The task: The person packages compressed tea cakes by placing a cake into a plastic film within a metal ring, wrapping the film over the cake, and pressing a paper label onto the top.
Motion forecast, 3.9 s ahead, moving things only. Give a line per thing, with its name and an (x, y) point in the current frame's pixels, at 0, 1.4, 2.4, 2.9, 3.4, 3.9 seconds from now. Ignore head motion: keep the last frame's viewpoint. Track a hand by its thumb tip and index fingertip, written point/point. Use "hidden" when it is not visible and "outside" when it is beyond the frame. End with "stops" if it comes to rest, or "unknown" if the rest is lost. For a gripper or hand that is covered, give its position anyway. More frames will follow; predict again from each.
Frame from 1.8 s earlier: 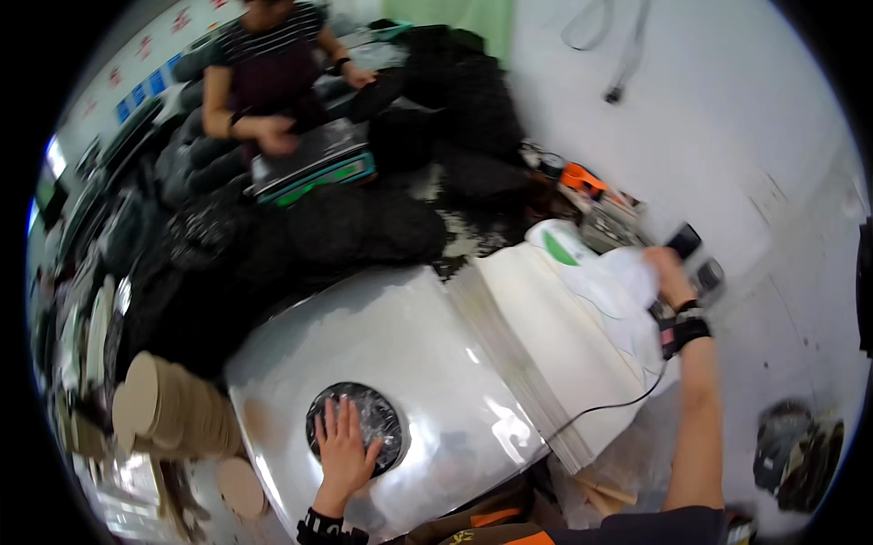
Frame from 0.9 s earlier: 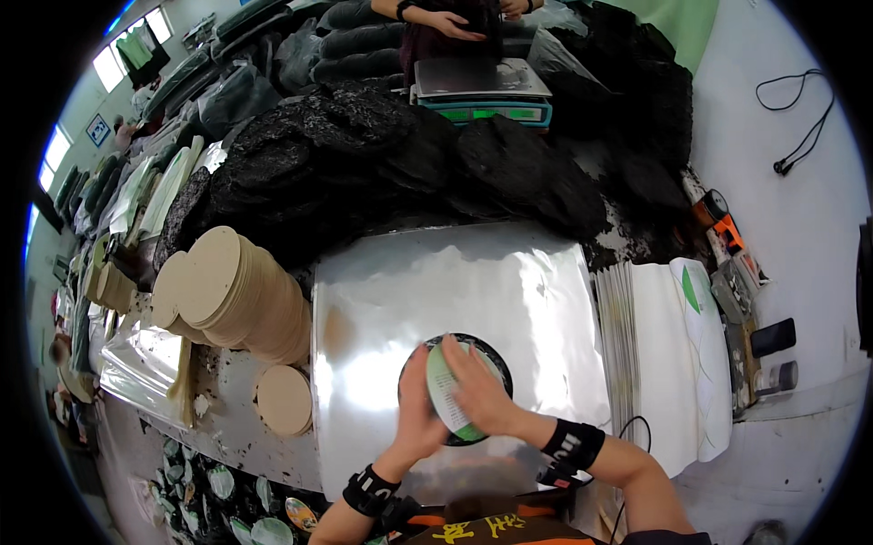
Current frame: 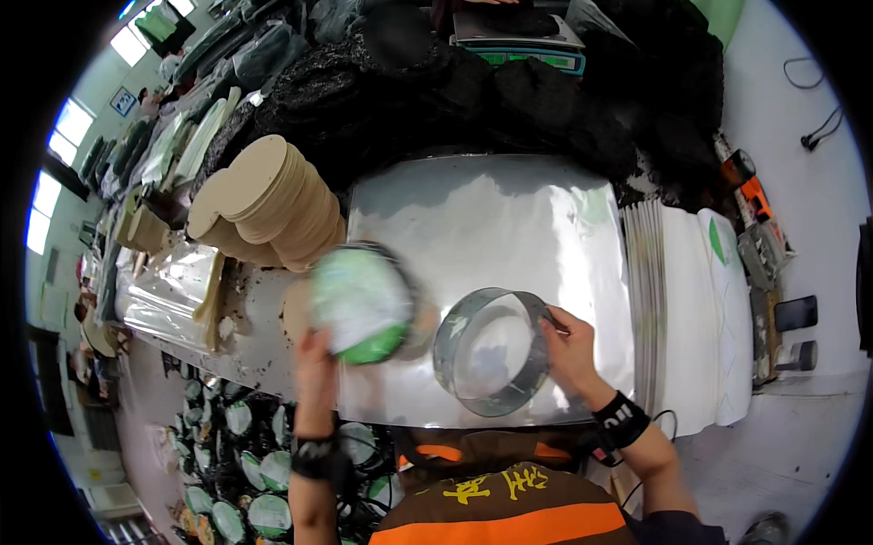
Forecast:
metal ring mold: (491, 352) (483, 277) stops
round cardboard disc: (297, 313) (302, 317) (476, 276) hidden hidden hidden
dark round tea cake: hidden hidden (543, 105) (482, 268) (491, 296) hidden
left hand: (325, 328)/(327, 318) (317, 346)/(311, 334) (461, 327)/(474, 306) (477, 315)/(457, 247) (471, 334)/(469, 262) (439, 276)/(425, 247)
right hand: (544, 324)/(540, 309) (579, 264)/(575, 242) (538, 138)/(532, 113) (511, 339)/(504, 302) (516, 204)/(512, 168) (504, 341)/(494, 296)

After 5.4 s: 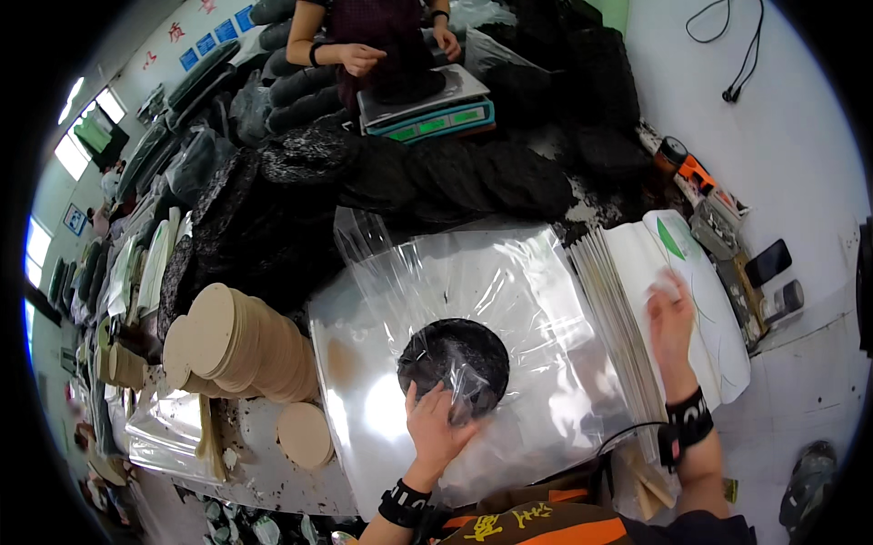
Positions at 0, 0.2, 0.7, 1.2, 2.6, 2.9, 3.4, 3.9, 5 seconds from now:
metal ring mold: (454, 372) (454, 372) (454, 372) (454, 372) (454, 372) (454, 372) (454, 372) (458, 391) (462, 488)
clear plastic film sheet: (450, 354) (450, 359) (453, 357) (462, 370) (462, 369) (462, 369) hidden hidden hidden
round green and white label: (671, 238) (671, 238) (671, 238) (671, 238) hidden (522, 336) (463, 364) (469, 386) hidden
white label backing sheet: (703, 302) (703, 302) (703, 302) (703, 302) (685, 254) (697, 296) stops
left hand: (484, 417)/(456, 406) (467, 406)/(444, 392) (465, 389)/(442, 374) (464, 376)/(457, 366) (482, 385)/(451, 345) (483, 377)/(464, 340) (472, 382)/(442, 339) (482, 379)/(455, 344) (387, 495)/(384, 492)
right hand: (596, 370)/(591, 357) (540, 360)/(540, 340) (484, 340)/(474, 327) (459, 374)/(453, 364) (688, 210)/(693, 216) (537, 375)/(539, 320) (452, 379)/(439, 337) (469, 347)/(451, 328) (519, 508)/(523, 493)

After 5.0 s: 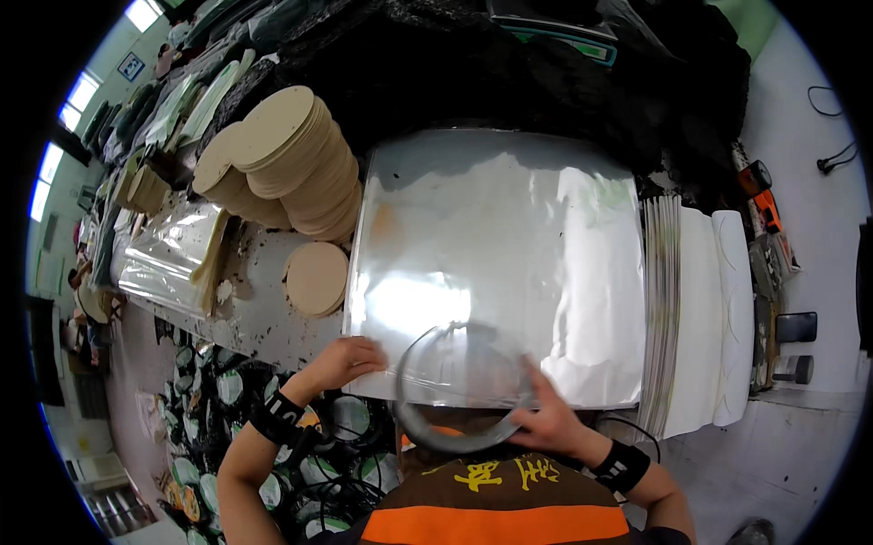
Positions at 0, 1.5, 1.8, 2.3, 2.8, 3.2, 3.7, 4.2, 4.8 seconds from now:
metal ring mold: (464, 386) (501, 262) stops
clear plastic film sheet: (498, 272) (498, 265) (498, 265) (498, 265) (498, 265) (494, 266) (501, 257) (496, 255) (492, 258)
dark round tea cake: hidden (522, 197) (495, 256) (497, 268) hidden hidden hidden hidden hidden
dark round tea cake: hidden hidden hidden hidden (510, 234) (499, 240) (507, 261) stops
left hand: (379, 371)/(377, 366) (487, 294)/(492, 260) (486, 303)/(479, 218) (490, 279)/(488, 233) (460, 238)/(449, 207) (447, 362)/(448, 332) (504, 328)/(479, 257) (501, 300)/(481, 288) (500, 284)/(476, 228)
right hand: (505, 434)/(517, 418) (565, 198)/(586, 175) (519, 291)/(528, 210) (566, 151)/(554, 122) (526, 311)/(517, 269) (464, 282)/(457, 232) (480, 278)/(472, 242) (642, 279)/(665, 262) (518, 270)/(514, 244)

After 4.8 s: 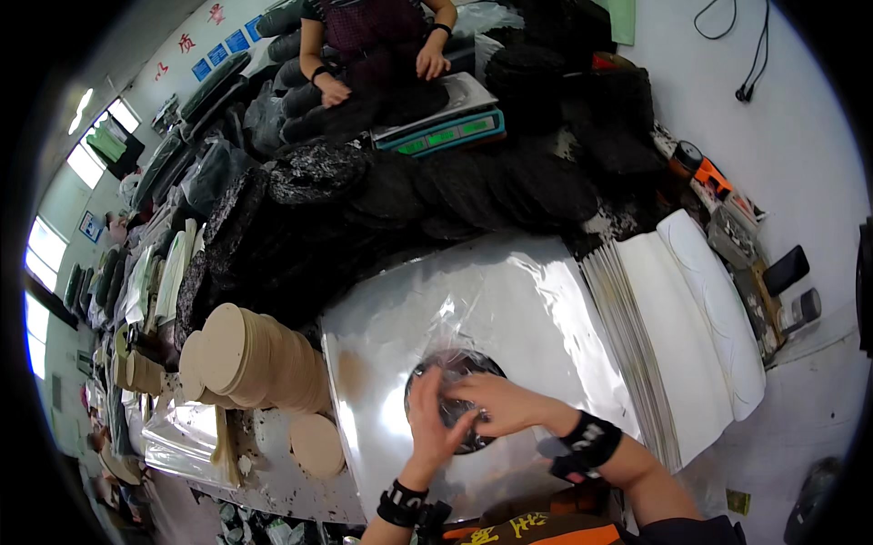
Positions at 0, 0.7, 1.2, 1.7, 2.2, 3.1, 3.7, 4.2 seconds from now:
metal ring mold: (457, 401) (457, 401) (457, 401) (457, 401) (457, 401) (457, 401) (494, 457) (485, 439)
clear plastic film sheet: (456, 388) (466, 403) (461, 401) (461, 401) (461, 401) hidden hidden hidden
dark round tea cake: (457, 399) (457, 399) (457, 399) (457, 399) (457, 399) (457, 399) (405, 416) hidden
round green and white label: hidden hidden hidden (749, 368) (635, 345) (462, 412) (400, 413) hidden
white label backing sheet: hidden hidden (713, 286) (717, 303) (718, 311) stops
left hand: (468, 412)/(429, 371) (477, 430)/(452, 388) (479, 419)/(449, 378) (473, 419)/(445, 377) (484, 418)/(458, 376) (459, 409)/(440, 379) (360, 445)/(359, 431) (403, 511)/(398, 504)
right hand: (482, 391)/(470, 370) (468, 413)/(460, 406) (701, 319)/(723, 320) (737, 384)/(740, 381) (632, 370)/(642, 332) (456, 397)/(445, 362) (528, 409)/(518, 397) (527, 472)/(530, 449)

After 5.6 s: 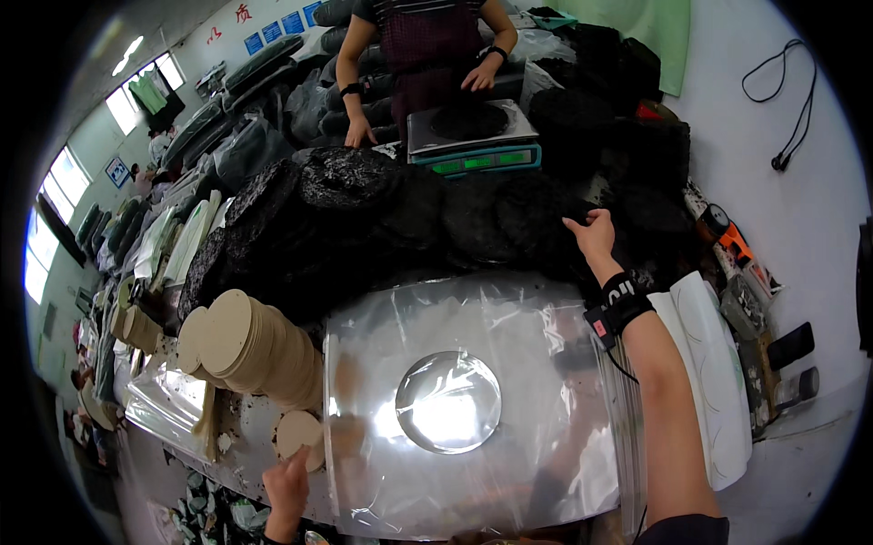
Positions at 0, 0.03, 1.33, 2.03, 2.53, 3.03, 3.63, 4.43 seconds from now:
clear plastic film sheet: (464, 405) (464, 405) (464, 405) (464, 405) (458, 401) (460, 385) (454, 385) (460, 399)
round cardboard disc: (300, 439) (335, 430) hidden hidden hidden hidden hidden hidden
dark round tea cake: (552, 232) (559, 232) (459, 399) hidden hidden hidden hidden hidden
dark round tea cake: hidden hidden (561, 227) (451, 399) (447, 391) (455, 403) stops
left hand: (312, 463)/(310, 449) (322, 465)/(322, 451) (448, 429)/(434, 377) (393, 406)/(381, 384) (425, 448)/(394, 403) (456, 419)/(436, 408) (455, 415)/(441, 384) (472, 421)/(461, 379)
right hand: (566, 218)/(588, 215) (571, 217)/(593, 214) (537, 292)/(539, 253) (433, 435)/(417, 390) (435, 420)/(423, 383) (557, 420)/(584, 370) (489, 370)/(493, 346) (467, 407)/(468, 395)

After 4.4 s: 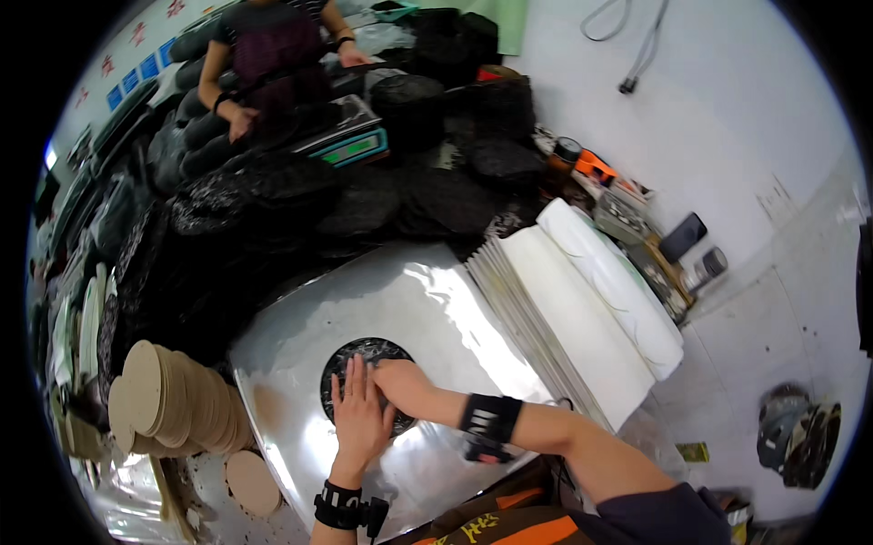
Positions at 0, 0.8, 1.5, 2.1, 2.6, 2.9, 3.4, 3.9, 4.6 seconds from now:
metal ring mold: (371, 387) (371, 387) (371, 387) (371, 387) (371, 387) (370, 398) (414, 439) (412, 447) (382, 385)
dark round tea cake: (371, 387) (371, 387) (371, 387) (371, 387) (371, 387) (371, 387) (309, 438) hidden hidden
round green and white label: hidden (621, 282) (520, 332) (368, 392) (375, 388) (374, 398) (308, 440) hidden hidden
white label backing sheet: (614, 283) (619, 279) (598, 266) hidden hidden hidden hidden hidden hidden
left hand: (391, 404)/(364, 367) (382, 409)/(357, 372) (377, 409)/(350, 372) (392, 408)/(380, 382) (358, 406)/(339, 380) (391, 398)/(360, 367) (278, 469)/(272, 458) (355, 537)/(350, 533) (290, 507)/(265, 491)
right hand: (381, 393)/(378, 381) (602, 289)/(614, 283) (625, 259)/(627, 266) (405, 429)/(379, 378) (352, 424)/(328, 387) (363, 363)/(350, 345) (445, 396)/(435, 384) (464, 480)/(451, 453) (514, 501)/(495, 487)

